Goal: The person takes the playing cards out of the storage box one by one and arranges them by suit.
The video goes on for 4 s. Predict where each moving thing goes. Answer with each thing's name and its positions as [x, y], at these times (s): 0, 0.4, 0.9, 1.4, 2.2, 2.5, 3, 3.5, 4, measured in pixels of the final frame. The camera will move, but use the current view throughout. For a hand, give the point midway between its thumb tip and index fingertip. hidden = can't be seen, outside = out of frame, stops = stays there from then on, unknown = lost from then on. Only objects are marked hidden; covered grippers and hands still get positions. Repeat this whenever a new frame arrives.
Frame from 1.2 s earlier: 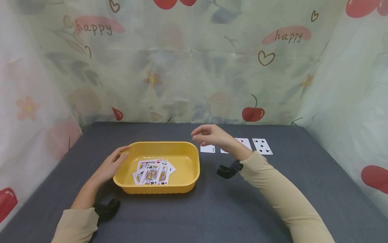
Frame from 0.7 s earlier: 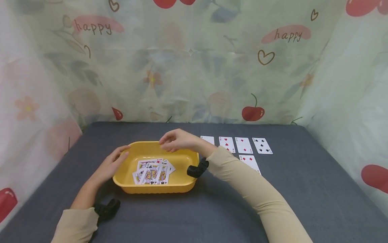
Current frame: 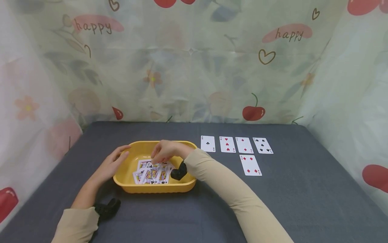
king of clubs card: [151, 174] [151, 175] [152, 176] [151, 170] [168, 155] [177, 150] [196, 146] [212, 151] [210, 162]
right hand: [155, 160] [158, 166] [159, 167] [159, 160] [174, 141] [183, 137] [202, 134] [216, 139] [214, 150]

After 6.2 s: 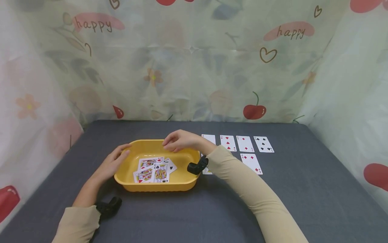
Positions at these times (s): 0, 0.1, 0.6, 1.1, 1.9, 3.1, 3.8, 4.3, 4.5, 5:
king of spades card: [161, 173] [161, 173] [161, 173] [162, 174] [162, 162] [207, 147] [244, 148] [262, 151] [268, 154] [274, 162]
right hand: [166, 146] [164, 149] [162, 160] [167, 166] [167, 149] [209, 133] [242, 134] [259, 137] [265, 139] [270, 149]

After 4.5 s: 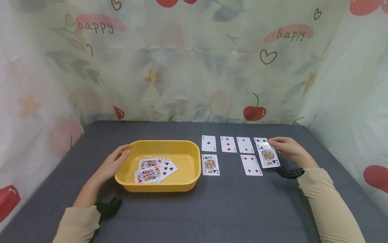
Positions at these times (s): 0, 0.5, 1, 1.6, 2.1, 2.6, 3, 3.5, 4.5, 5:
king of spades card: [268, 155] [274, 163] stops
king of hearts card: [148, 175] [148, 175] [148, 175] [148, 175] [148, 175] [148, 175] [148, 175] [148, 175] [150, 174] [156, 160]
right hand: [265, 141] [270, 150] [270, 154] [256, 146] [213, 141] [175, 145] [161, 151] [155, 162] [159, 167] [164, 155]

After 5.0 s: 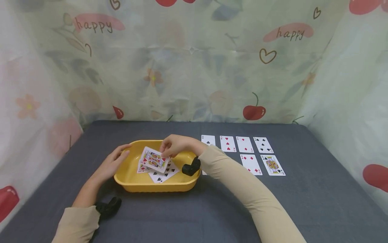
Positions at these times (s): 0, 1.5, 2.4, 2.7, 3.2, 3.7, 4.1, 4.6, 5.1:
king of hearts card: [155, 160] [206, 142] [229, 152] [232, 158] stops
right hand: [163, 154] [214, 142] [234, 150] [237, 155] [238, 160] [238, 159] [220, 148] [189, 144] [167, 148]

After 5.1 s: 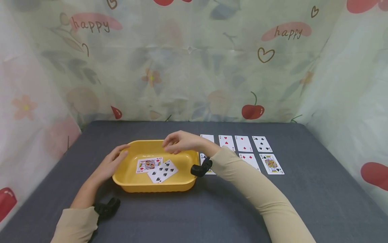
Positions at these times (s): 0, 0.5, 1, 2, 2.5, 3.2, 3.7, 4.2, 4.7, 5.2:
eight of spades card: [162, 171] [162, 171] [163, 172] [160, 170] [162, 159] [179, 150] [191, 149] [215, 150] [240, 156] [261, 165]
right hand: [166, 148] [159, 158] [160, 165] [163, 160] [167, 151] [184, 142] [196, 141] [218, 141] [241, 148] [260, 156]

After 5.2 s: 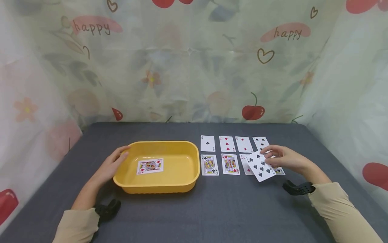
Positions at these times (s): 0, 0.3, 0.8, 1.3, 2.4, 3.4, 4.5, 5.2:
eight of spades card: [261, 165] [272, 174] [282, 184] [284, 188] [282, 189] stops
right hand: [261, 156] [271, 163] [282, 175] [285, 181] [283, 183] [217, 152] [150, 156] [150, 166]

